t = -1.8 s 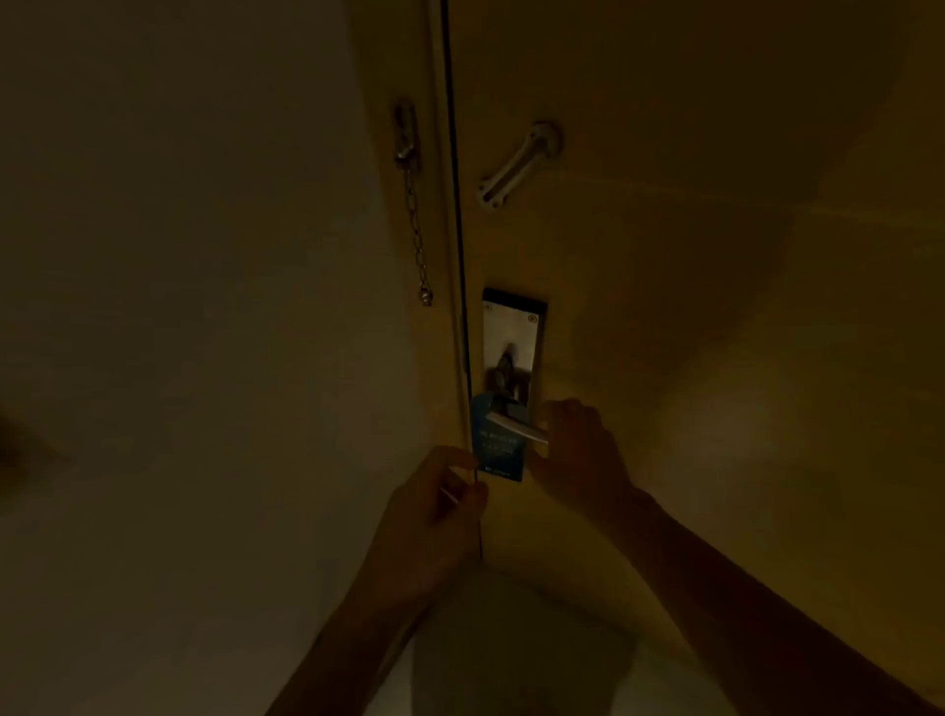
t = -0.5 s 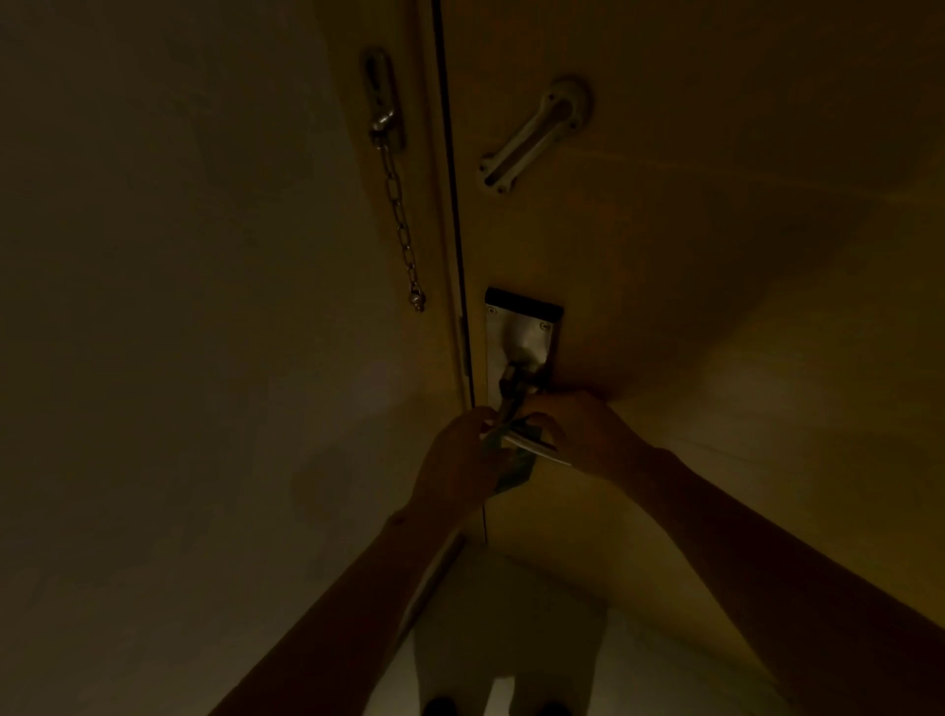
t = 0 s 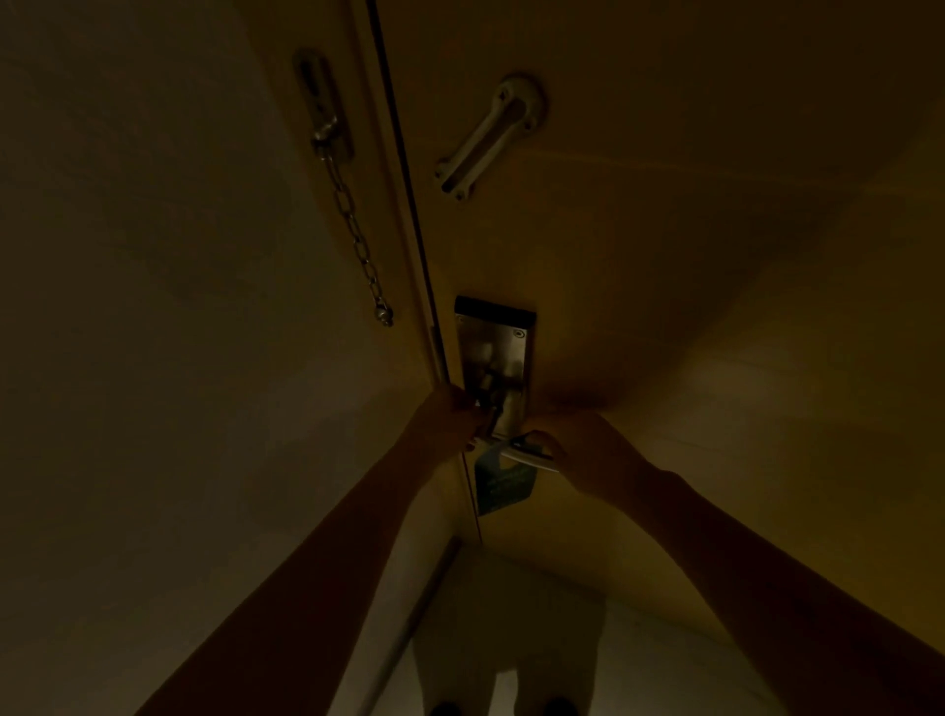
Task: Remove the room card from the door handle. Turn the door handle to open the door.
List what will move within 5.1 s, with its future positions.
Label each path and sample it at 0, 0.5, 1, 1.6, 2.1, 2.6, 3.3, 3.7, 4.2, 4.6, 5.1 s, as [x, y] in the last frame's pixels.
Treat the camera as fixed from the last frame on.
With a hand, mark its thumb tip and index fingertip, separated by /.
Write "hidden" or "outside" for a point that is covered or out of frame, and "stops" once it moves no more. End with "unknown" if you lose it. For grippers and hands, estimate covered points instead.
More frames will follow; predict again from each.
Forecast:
blue door hanger card: [505, 475] [525, 488] [576, 513] [505, 507] [443, 507] [364, 549] [271, 659] outside outside outside hidden
wooden door: [664, 313] [664, 313] [664, 313] [664, 313] [664, 313] [626, 327] [638, 470] outside outside hidden hidden
silver lever door handle: [520, 455] [520, 455] [520, 455] [508, 449] [499, 445] [493, 447] [472, 610] outside outside outside hidden
left hand: [486, 411]/[478, 413] [481, 379]/[479, 373] [486, 385]/[485, 382] [537, 462]/[529, 441] [449, 440]/[462, 435] [366, 485]/[372, 507] [302, 557]/[314, 578] outside outside outside outside
right hand: [535, 432]/[525, 444] [555, 439]/[543, 449] [610, 459]/[594, 468] [547, 433]/[538, 442] [493, 449]/[502, 446] [482, 455]/[488, 476] [459, 613]/[474, 653] outside outside outside unknown

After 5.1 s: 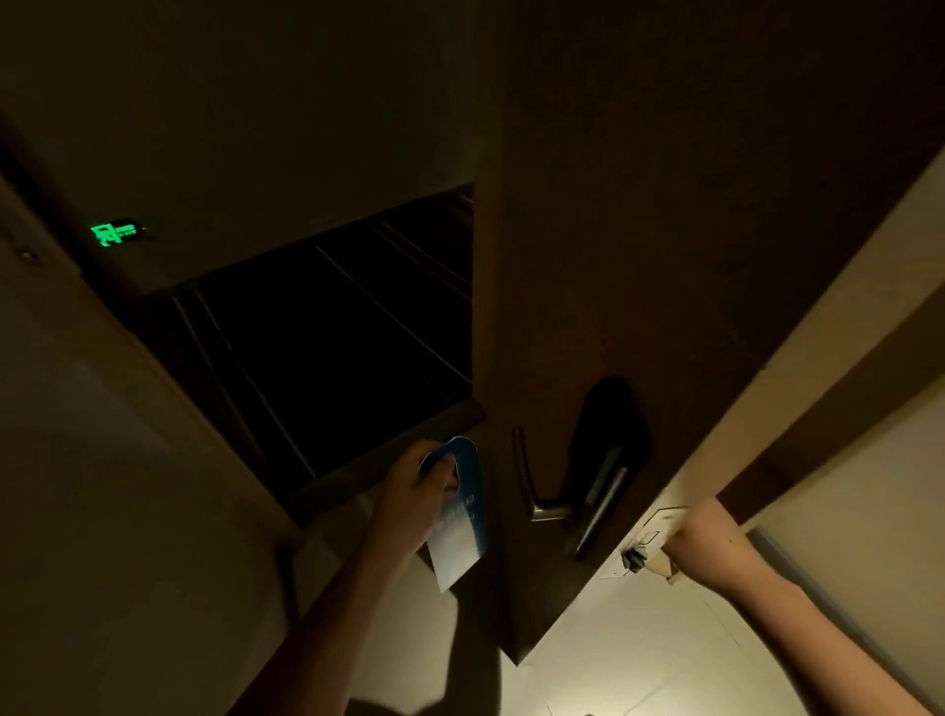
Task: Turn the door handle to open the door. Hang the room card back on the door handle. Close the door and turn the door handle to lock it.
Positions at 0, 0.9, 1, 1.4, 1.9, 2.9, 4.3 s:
blue door hanger card: [459, 520] [629, 439] [640, 445] [655, 463] [655, 500] hidden hidden
wooden door: [628, 303] [759, 279] [758, 282] [749, 290] [744, 288] [698, 290] [374, 262]
left hand: [449, 458]/[459, 453] [635, 406]/[633, 399] [646, 409]/[647, 402] [652, 423]/[666, 432] [657, 463]/[663, 465] [681, 552]/[649, 491] [235, 507]/[249, 498]
right hand: [658, 530]/[637, 542] [833, 526]/[811, 525] [833, 523]/[806, 523] [825, 524]/[792, 517] [810, 538]/[807, 532] [750, 561]/[728, 543] [390, 456]/[396, 459]

